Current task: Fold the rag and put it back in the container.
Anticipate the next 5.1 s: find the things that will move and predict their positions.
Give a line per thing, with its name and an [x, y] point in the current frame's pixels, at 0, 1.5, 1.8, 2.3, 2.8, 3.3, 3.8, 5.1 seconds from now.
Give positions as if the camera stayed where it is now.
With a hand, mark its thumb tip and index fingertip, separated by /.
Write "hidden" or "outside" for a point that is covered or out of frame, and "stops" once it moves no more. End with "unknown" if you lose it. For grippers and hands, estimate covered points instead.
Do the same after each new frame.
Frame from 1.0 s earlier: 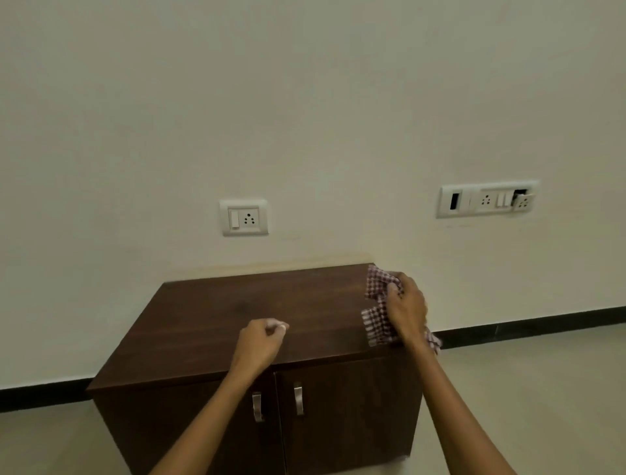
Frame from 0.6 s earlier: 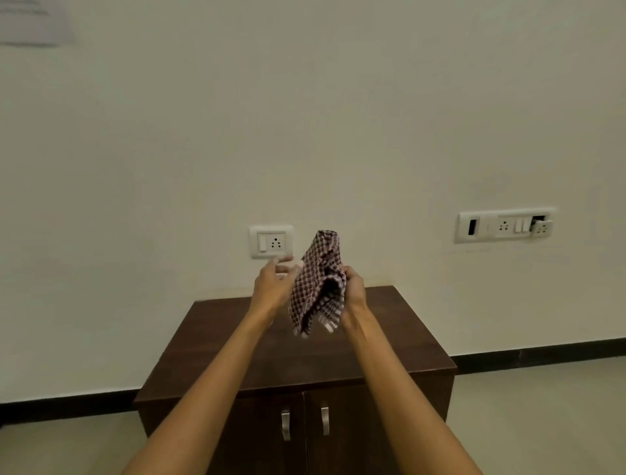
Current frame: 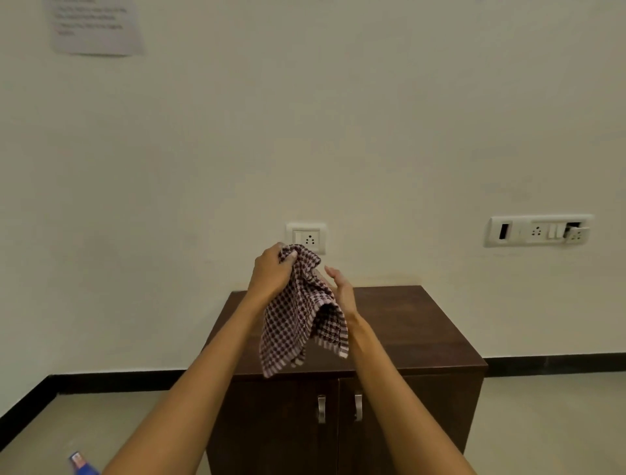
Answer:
maroon and white checkered rag: [298, 309] [296, 291] [305, 298] [305, 283] [293, 282] [272, 297] [289, 285] [220, 304]
left hand: [293, 248]/[293, 258] [260, 272]/[262, 276] [267, 300]/[266, 295] [297, 239]/[292, 258] [286, 265]/[301, 246] [257, 276]/[279, 250] [266, 262]/[279, 240] [190, 273]/[193, 268]
right hand: [324, 263]/[303, 275] [335, 243]/[332, 243] [338, 245]/[334, 245] [308, 238]/[304, 238] [326, 242]/[306, 230] [307, 277]/[285, 265] [315, 242]/[323, 243] [248, 295]/[244, 296]

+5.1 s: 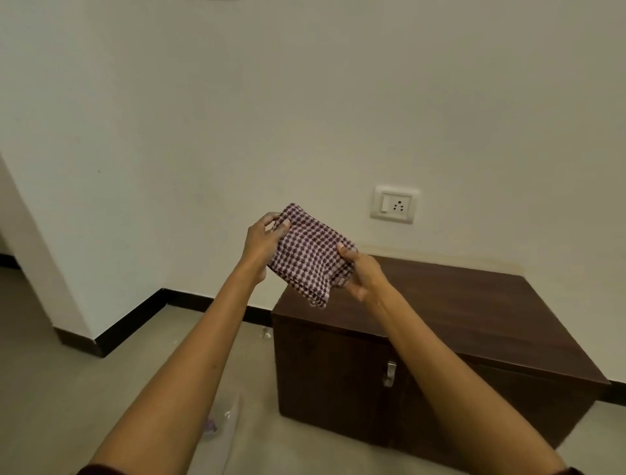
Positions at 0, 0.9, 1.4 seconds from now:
maroon and white checkered rag: [309, 255] [181, 447] [183, 472]
left hand: [287, 220]/[289, 216] [157, 431]/[154, 427] [174, 452]/[174, 437]
right hand: [336, 251]/[331, 252] [204, 435]/[217, 403] [189, 443]/[197, 432]

